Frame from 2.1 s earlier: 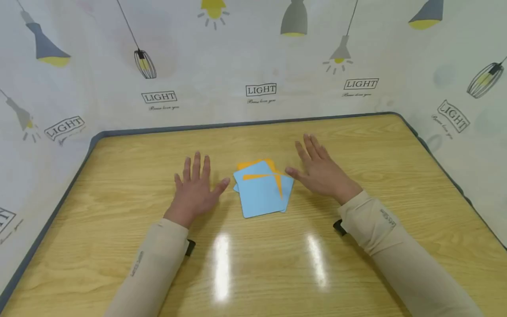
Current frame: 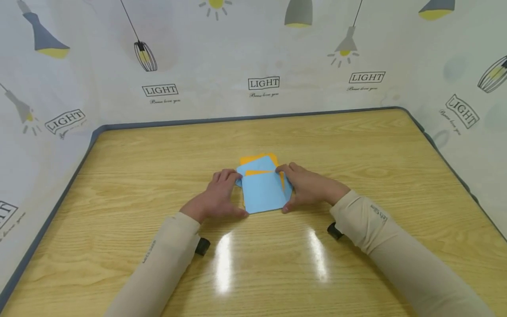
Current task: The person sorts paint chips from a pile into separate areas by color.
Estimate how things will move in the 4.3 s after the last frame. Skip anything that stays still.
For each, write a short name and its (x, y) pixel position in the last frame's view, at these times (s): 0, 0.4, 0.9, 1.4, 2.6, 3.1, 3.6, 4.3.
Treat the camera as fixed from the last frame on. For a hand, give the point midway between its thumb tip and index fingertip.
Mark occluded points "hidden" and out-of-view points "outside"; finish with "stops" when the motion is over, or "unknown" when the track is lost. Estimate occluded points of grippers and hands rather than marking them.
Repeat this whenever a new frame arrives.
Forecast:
light blue square paint chip: (264, 193) (263, 194) (263, 190) (302, 193) (354, 210) stops
orange square paint chip: (282, 181) (282, 181) (282, 181) (282, 181) (282, 181) (282, 181) (282, 181) (273, 193)
left hand: (246, 193) (247, 192) (248, 190) (281, 193) (319, 212) (304, 199) (256, 188) (255, 191)
right hand: (278, 189) (277, 189) (279, 187) (315, 192) (363, 210) (337, 193) (293, 191) (283, 197)

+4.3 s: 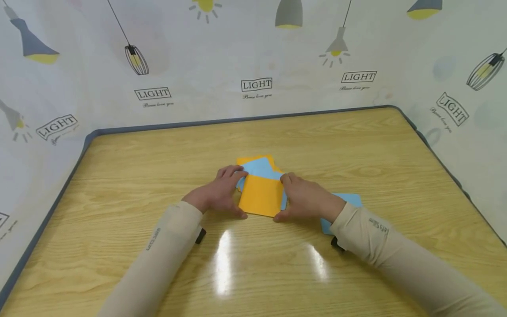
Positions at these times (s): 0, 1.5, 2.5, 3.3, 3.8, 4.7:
orange square paint chip: (261, 195) (235, 190) (178, 221) (198, 226) stops
light blue square paint chip: (274, 176) (274, 176) (274, 176) (274, 176) (274, 176) (265, 188)
left hand: (249, 192) (227, 188) (179, 220) (184, 217) (216, 194) (256, 187)
right hand: (278, 197) (261, 188) (212, 212) (216, 212) (245, 186) (283, 189)

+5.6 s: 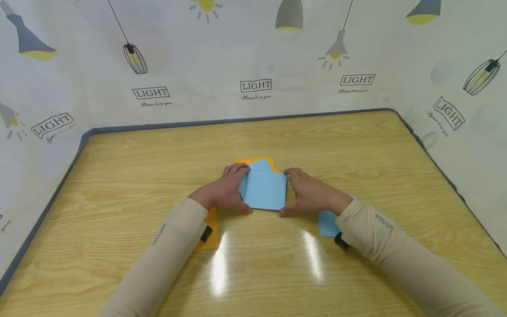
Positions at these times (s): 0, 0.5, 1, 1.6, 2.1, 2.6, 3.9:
light blue square paint chip: (265, 190) (266, 188) (272, 185) (289, 185) (313, 192) (335, 199) (339, 217)
left hand: (253, 187) (252, 185) (256, 182) (271, 184) (293, 189) (311, 197) (316, 213)
right hand: (281, 189) (283, 187) (289, 184) (307, 184) (330, 191) (349, 198) (350, 216)

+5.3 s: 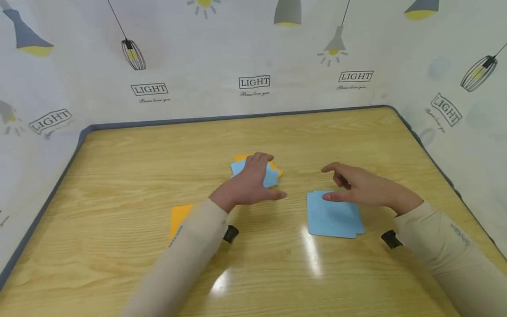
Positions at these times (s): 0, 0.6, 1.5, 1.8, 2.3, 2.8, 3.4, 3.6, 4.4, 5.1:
light blue square paint chip: (252, 173) (252, 173) (253, 173) (253, 174) (253, 175) (254, 175) (254, 173) (254, 172) (243, 173) (214, 188)
left hand: (278, 174) (244, 169) (239, 178) (238, 178) (238, 179) (238, 180) (238, 178) (238, 178) (230, 177) (203, 189)
right hand: (319, 183) (275, 169) (267, 169) (265, 171) (265, 172) (266, 172) (268, 169) (267, 169) (259, 173) (233, 187)

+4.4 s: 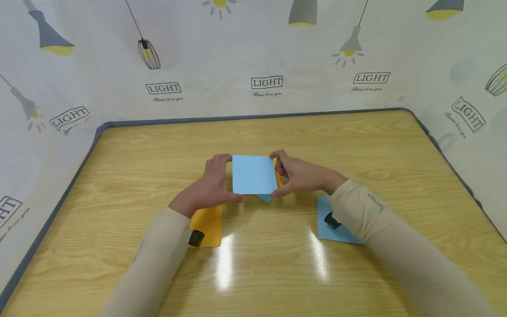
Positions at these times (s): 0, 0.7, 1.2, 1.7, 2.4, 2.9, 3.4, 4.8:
light blue square paint chip: (254, 174) (225, 189) (208, 207) (202, 218) (203, 221) (210, 222) stops
orange square paint chip: (278, 176) (278, 176) (278, 176) (278, 176) (278, 176) (278, 176) (278, 176) (267, 170)
left hand: (241, 177) (214, 189) (198, 205) (192, 217) unknown
right hand: (270, 174) (244, 188) (229, 207) (223, 216) (224, 216) (225, 210) (258, 176) (279, 172)

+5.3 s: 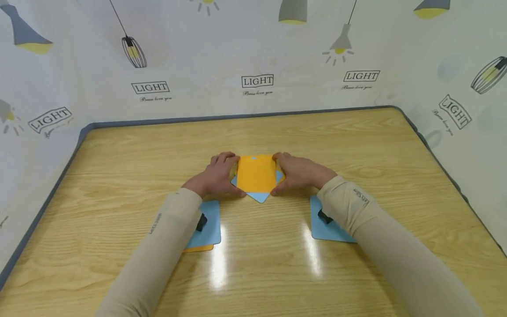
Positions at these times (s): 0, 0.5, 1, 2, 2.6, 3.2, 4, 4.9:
light blue square paint chip: (206, 225) (206, 225) (206, 225) (206, 225) (206, 225) (206, 225) (206, 225) (197, 213)
orange square paint chip: (257, 174) (257, 175) (257, 175) (255, 176) (228, 193) (200, 226) (197, 244) (197, 245)
left hand: (244, 174) (244, 174) (244, 175) (242, 176) (215, 193) (186, 226) (187, 223) (187, 211)
right hand: (272, 174) (272, 174) (271, 173) (269, 174) (245, 188) (220, 220) (217, 237) (220, 204)

